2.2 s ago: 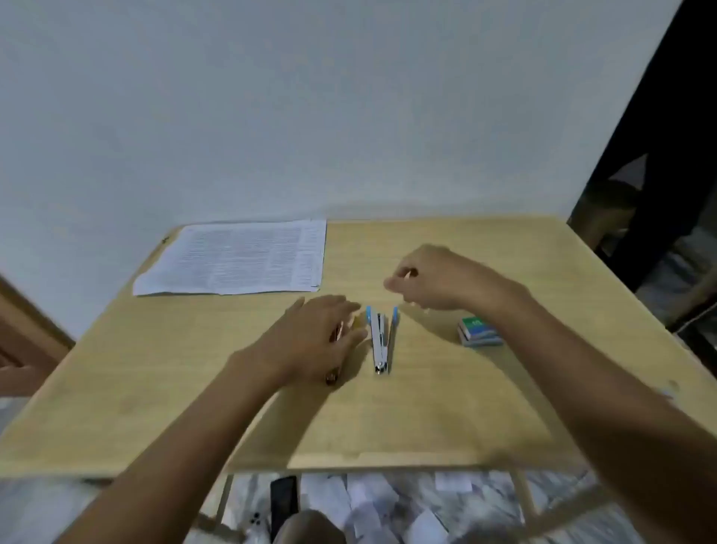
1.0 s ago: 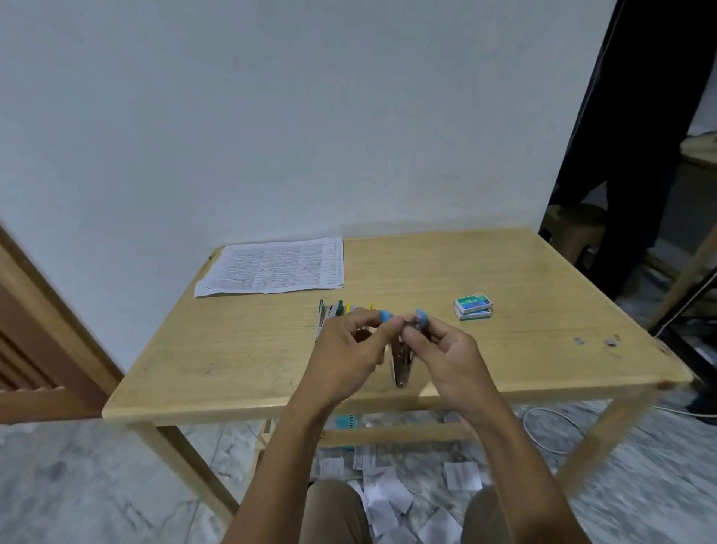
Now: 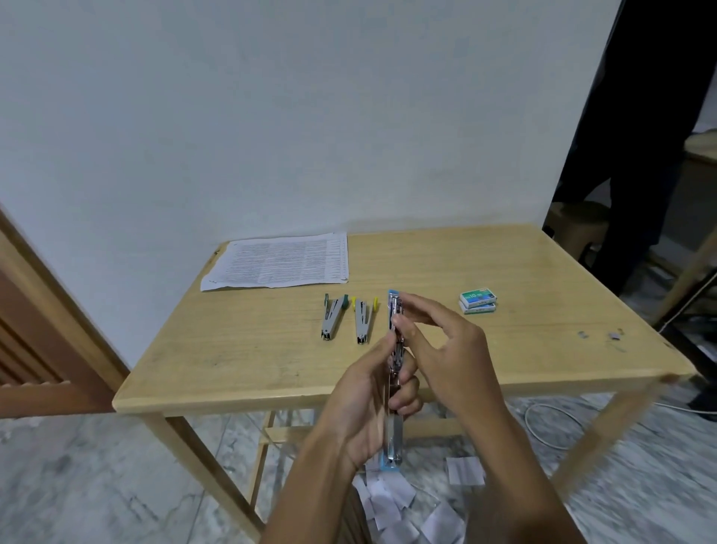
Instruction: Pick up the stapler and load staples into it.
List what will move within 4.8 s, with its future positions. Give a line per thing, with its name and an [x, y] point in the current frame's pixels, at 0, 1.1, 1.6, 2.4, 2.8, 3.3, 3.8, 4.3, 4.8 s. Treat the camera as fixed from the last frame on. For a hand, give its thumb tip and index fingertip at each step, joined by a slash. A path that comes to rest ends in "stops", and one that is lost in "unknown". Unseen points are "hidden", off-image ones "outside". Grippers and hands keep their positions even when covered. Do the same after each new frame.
blue-tipped metal stapler: [394, 376] [375, 368] [376, 369] [382, 336] [372, 347] [397, 329] [401, 316] [374, 334] [374, 334]
green and blue staple box: [477, 297] [477, 297] [477, 297] [477, 297] [477, 297] [477, 297] [474, 297] [484, 287] [473, 348]
left hand: [402, 330]/[419, 337] [377, 321]/[397, 325] [378, 325]/[401, 328] [388, 304]/[398, 323] [383, 326]/[386, 350] [392, 318]/[387, 341] [392, 313]/[386, 330] [409, 309]/[402, 308] [470, 352]/[461, 334]
right hand: [396, 318]/[395, 293] [382, 338]/[379, 308] [378, 328]/[365, 314] [403, 339]/[412, 313] [436, 321]/[411, 312] [448, 316]/[421, 301] [477, 303]/[473, 280] [481, 299]/[480, 282] [473, 358]/[470, 333]

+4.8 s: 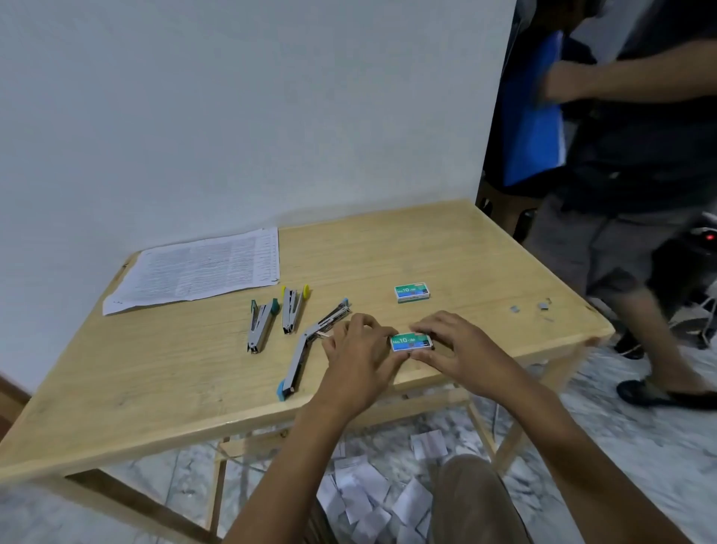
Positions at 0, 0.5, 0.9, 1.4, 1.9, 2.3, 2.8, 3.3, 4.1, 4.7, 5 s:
green and blue staple box: [410, 341] [406, 338] [406, 342] [416, 340] [407, 342] [405, 341] [403, 341] [392, 347] [406, 345] stops
right hand: [411, 351]/[407, 324] [411, 346]/[420, 335] [414, 351]/[413, 328] [431, 345]/[428, 323] [398, 338]/[393, 335] [396, 342]/[394, 338] [396, 345]/[394, 339] [395, 346]/[397, 343] [401, 327]/[403, 327] [401, 327]/[402, 330] [416, 310]/[419, 315]

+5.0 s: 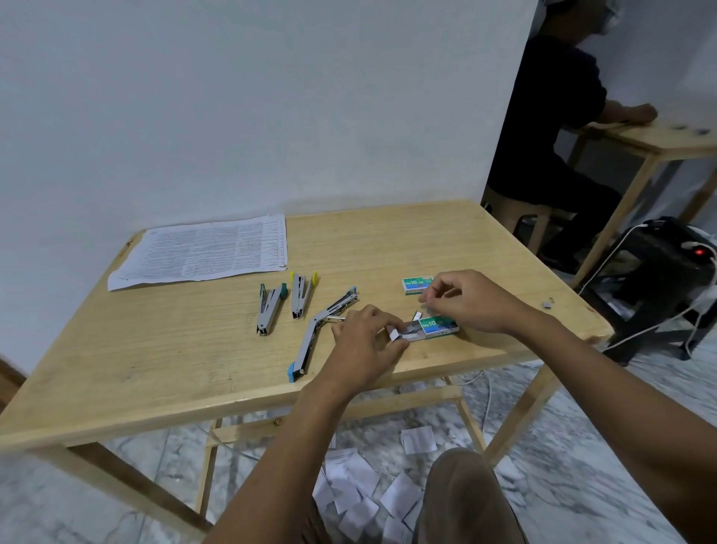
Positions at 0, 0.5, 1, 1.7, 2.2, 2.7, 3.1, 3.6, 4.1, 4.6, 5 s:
blue-tipped metal stapler: [315, 324] [315, 324] [315, 324] [315, 324] [333, 309] [323, 310] [315, 313] [306, 346] stops
green and blue staple box: [426, 328] [428, 328] [436, 329] [442, 330] [418, 327] stops
strip of staples: [419, 313] [419, 314] hidden hidden hidden [391, 294] [362, 276] [304, 294] [303, 303] stops
left hand: [409, 336]/[408, 323] [413, 330]/[404, 309] [424, 303]/[402, 309] [423, 320]/[414, 320] [349, 306]/[330, 311] [337, 298]/[324, 292] [327, 274]/[337, 282] [308, 331]/[313, 291] stops
right hand: [425, 300]/[428, 305] [425, 298]/[426, 298] [441, 309]/[440, 307] [441, 318]/[439, 316] [422, 299]/[417, 286] [393, 297]/[386, 285] [365, 276]/[365, 263] [312, 294]/[302, 286] [311, 305]/[299, 301] [310, 294]/[298, 291] [307, 306]/[300, 299]

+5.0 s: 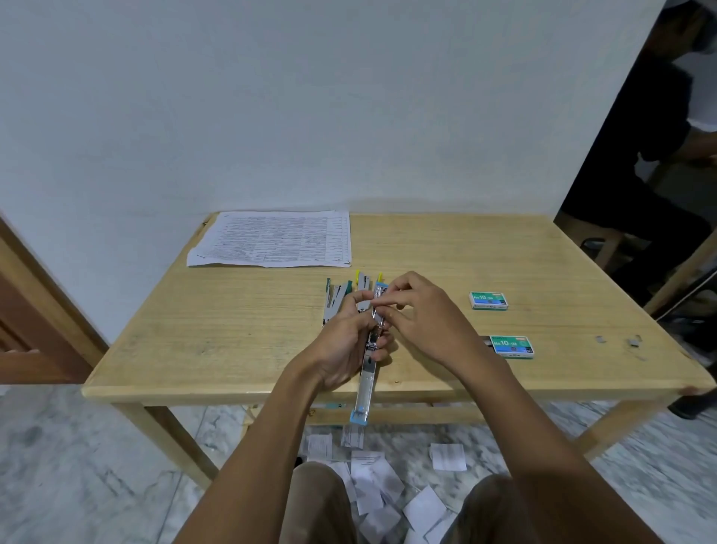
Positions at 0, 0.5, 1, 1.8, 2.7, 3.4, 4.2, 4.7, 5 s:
blue-tipped metal stapler: [370, 351] [371, 352] [371, 351] [370, 352] [370, 353] [370, 352] [370, 349] [372, 337] [388, 324]
left hand: [376, 330]/[383, 297] [374, 331]/[382, 299] [373, 331]/[382, 301] [382, 321]/[378, 300] [372, 318]/[377, 299] [374, 319]/[380, 298] [372, 309]/[378, 297] [367, 308]/[380, 296] [384, 313]/[403, 303]
right hand: [378, 308]/[370, 299] [380, 306]/[376, 306] [403, 320]/[378, 318] [405, 313]/[384, 302] [382, 317]/[377, 312] [392, 310]/[383, 304] [366, 408]/[363, 360] [378, 385]/[375, 360] [398, 301]/[396, 298]

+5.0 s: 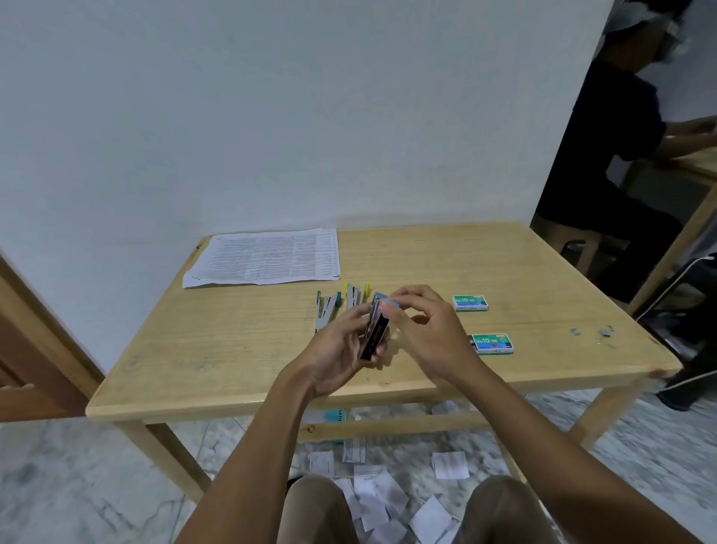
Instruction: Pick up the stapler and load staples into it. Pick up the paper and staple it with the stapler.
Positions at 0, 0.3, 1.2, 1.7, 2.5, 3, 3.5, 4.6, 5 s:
blue-tipped metal stapler: [374, 328] [371, 332] [378, 289] [370, 281] [382, 296] [352, 306] [335, 294] [373, 307] [387, 296]
printed paper sheet: [267, 257] [267, 257] [267, 257] [267, 254] [199, 230] [217, 229] [284, 233] [311, 224] [294, 266]
left hand: [371, 319]/[389, 309] [376, 309]/[397, 319] [228, 267]/[211, 280] [211, 278]/[193, 295] [118, 227]/[117, 233] [131, 228]/[129, 235] [231, 257]/[230, 262] [293, 275]/[310, 278] [274, 280]/[287, 293]
right hand: [382, 306]/[380, 303] [374, 295]/[366, 309] [357, 245]/[357, 271] [348, 239]/[346, 262] [350, 258]/[354, 281] [318, 271]/[323, 290] [307, 243]/[310, 262] [347, 257]/[351, 274] [355, 256]/[353, 265]

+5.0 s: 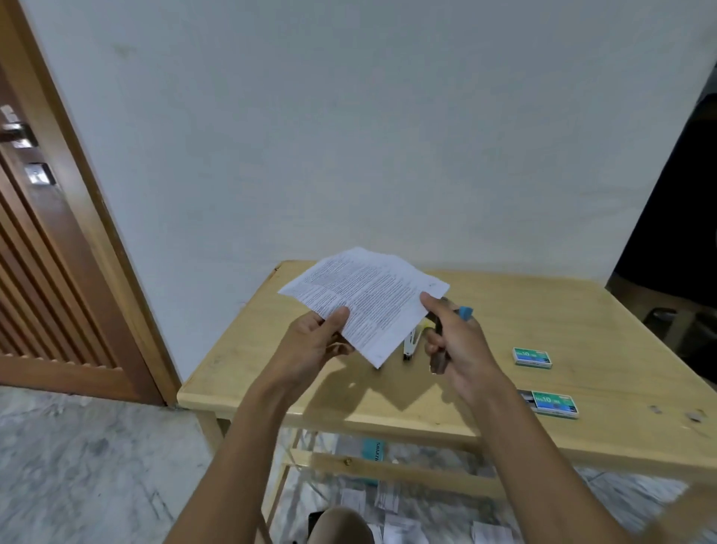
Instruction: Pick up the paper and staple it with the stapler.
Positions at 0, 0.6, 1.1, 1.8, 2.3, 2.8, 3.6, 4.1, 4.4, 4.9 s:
blue-tipped metal stapler: [448, 337] [420, 361] [405, 384] [412, 378] [409, 380] [428, 383] [442, 313] [440, 308] [443, 298] [440, 284]
printed paper sheet: [367, 297] [362, 321] [369, 329] [373, 333] [371, 335] [351, 310] [335, 299] [325, 297] stops
left hand: [348, 307]/[356, 321] [368, 324]/[382, 342] [379, 333]/[383, 360] [381, 342]/[384, 367] [377, 346]/[385, 367] [349, 312]/[354, 333] [330, 326]/[323, 323] [334, 325]/[317, 323] stops
right hand: [421, 295]/[418, 304] [393, 332]/[391, 346] [400, 346]/[379, 353] [399, 336]/[386, 339] [396, 339]/[387, 344] [416, 341]/[405, 362] [433, 314]/[452, 321] [447, 323]/[448, 310] [440, 309]/[448, 307] [438, 288]/[448, 283]

